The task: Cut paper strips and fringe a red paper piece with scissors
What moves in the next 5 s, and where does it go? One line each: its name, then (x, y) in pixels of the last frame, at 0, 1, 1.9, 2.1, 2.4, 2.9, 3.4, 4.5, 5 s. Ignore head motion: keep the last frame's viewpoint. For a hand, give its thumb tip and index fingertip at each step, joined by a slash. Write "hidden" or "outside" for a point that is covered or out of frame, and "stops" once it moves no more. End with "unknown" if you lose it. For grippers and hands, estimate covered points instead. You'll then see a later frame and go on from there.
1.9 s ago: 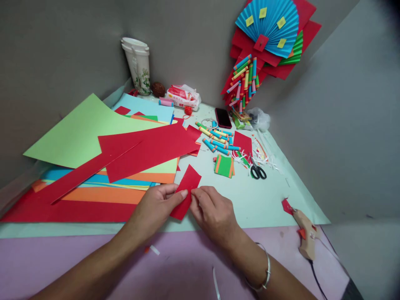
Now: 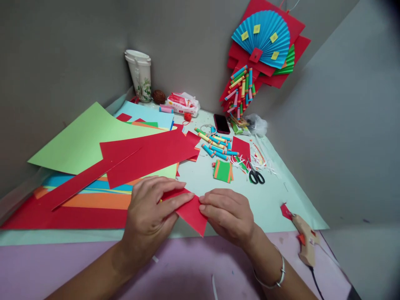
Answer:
small red paper rectangle: (186, 208) (176, 193) (169, 188) (168, 188) (167, 188) (168, 193) (176, 195) (159, 191) (162, 193)
black-handled scissors: (255, 174) (255, 174) (256, 168) (255, 163) (211, 200) (203, 213) (208, 208) (192, 224) (192, 222)
left hand: (179, 201)/(191, 197) (188, 194)/(185, 213) (179, 190)/(179, 204) unknown
right hand: (208, 211)/(199, 215) (197, 192)/(199, 198) (258, 174)/(259, 167) (255, 168)/(257, 161) (212, 203)/(207, 191) (199, 221)/(200, 202) (204, 216)/(205, 199) (188, 244)/(189, 214) (188, 243)/(190, 213)

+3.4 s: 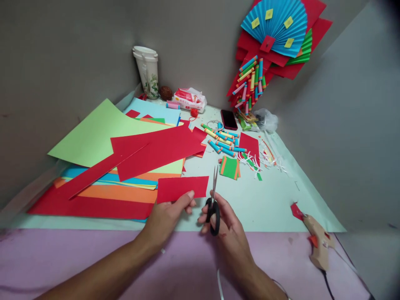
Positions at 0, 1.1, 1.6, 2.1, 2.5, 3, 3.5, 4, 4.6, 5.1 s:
small red paper rectangle: (182, 188) (165, 184) (168, 186) (166, 184) (184, 182) (191, 189) (196, 188) (207, 198) (195, 187) (191, 193)
black-handled scissors: (213, 203) (197, 217) (197, 215) (199, 216) (218, 202) (213, 198) (217, 202) (223, 202) (219, 205) (235, 197)
left hand: (194, 190)/(191, 211) (185, 186)/(187, 209) (187, 186)/(189, 210) (187, 185)/(187, 208) (196, 191)/(186, 209) (202, 200)/(191, 216) (201, 193)/(195, 218) (210, 200)/(211, 199) (203, 195)/(201, 190) (203, 203)/(202, 206)
right hand: (210, 210)/(211, 194) (193, 236)/(194, 208) (194, 236)/(196, 207) (195, 235)/(198, 207) (214, 218)/(221, 193) (212, 218)/(219, 191) (207, 221)/(214, 197) (232, 214)/(216, 200) (221, 218)/(210, 199) (229, 206)/(231, 187)

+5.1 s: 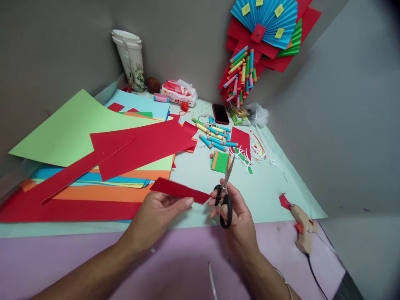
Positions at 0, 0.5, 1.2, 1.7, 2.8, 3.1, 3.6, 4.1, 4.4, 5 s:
small red paper rectangle: (179, 191) (190, 223) (185, 215) (157, 187) (161, 189) stops
black-handled scissors: (224, 193) (216, 195) (215, 199) (196, 212) stops
left hand: (192, 201)/(191, 203) (200, 215)/(206, 205) (203, 213)/(207, 207) (173, 181)/(178, 199) (179, 183)/(182, 193) (179, 183)/(181, 193) (178, 183)/(181, 192) (178, 183)/(182, 193) (180, 183)/(181, 192) (181, 184)/(183, 195)
right hand: (218, 202)/(221, 183) (205, 211)/(212, 187) (203, 210)/(213, 190) (187, 231)/(190, 203) (184, 231)/(187, 202) (185, 230)/(187, 204) (186, 229)/(188, 204) (189, 228)/(189, 202) stops

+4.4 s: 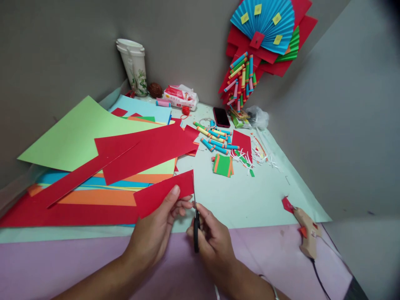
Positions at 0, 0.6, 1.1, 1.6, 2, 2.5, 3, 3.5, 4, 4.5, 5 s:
left hand: (183, 187)/(185, 195) (185, 188)/(186, 198) (184, 188)/(186, 198) (184, 189)/(186, 199) (185, 188)/(187, 198) (181, 188)/(185, 199) (177, 182)/(180, 191) (180, 185)/(184, 196) (181, 186)/(184, 197) (180, 186)/(184, 197) (184, 188)/(185, 198)
right hand: (194, 231)/(192, 205) (195, 231)/(193, 206) (195, 228)/(192, 205) (193, 229)/(192, 206) (195, 228)/(192, 205) (190, 230)/(187, 210) (189, 238)/(187, 213) (189, 237)/(187, 214) (190, 236)/(188, 213) (193, 234)/(189, 209) (193, 233)/(191, 208)

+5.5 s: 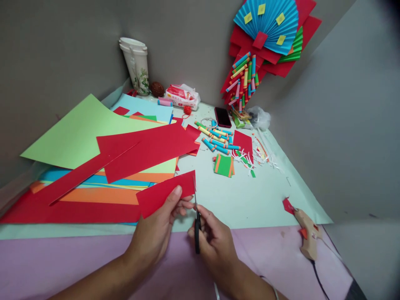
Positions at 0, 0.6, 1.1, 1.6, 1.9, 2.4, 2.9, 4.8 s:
right hand: (195, 231)/(190, 209) (196, 229)/(192, 207) (196, 229)/(192, 207) (193, 228)/(189, 211) (190, 234)/(187, 212) (189, 238)/(188, 214) (190, 235)/(187, 214) (193, 232)/(192, 210)

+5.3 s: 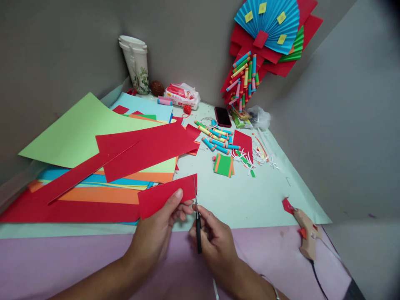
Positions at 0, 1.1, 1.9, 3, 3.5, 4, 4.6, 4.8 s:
left hand: (185, 190)/(187, 201) (177, 188)/(180, 205) (177, 187)/(180, 206) unknown
right hand: (193, 230)/(190, 209) (189, 235)/(185, 216) (187, 237)/(187, 214) (191, 234)/(190, 211) (191, 233)/(191, 210) (194, 230)/(190, 210) (193, 231)/(190, 209) (191, 233)/(189, 210)

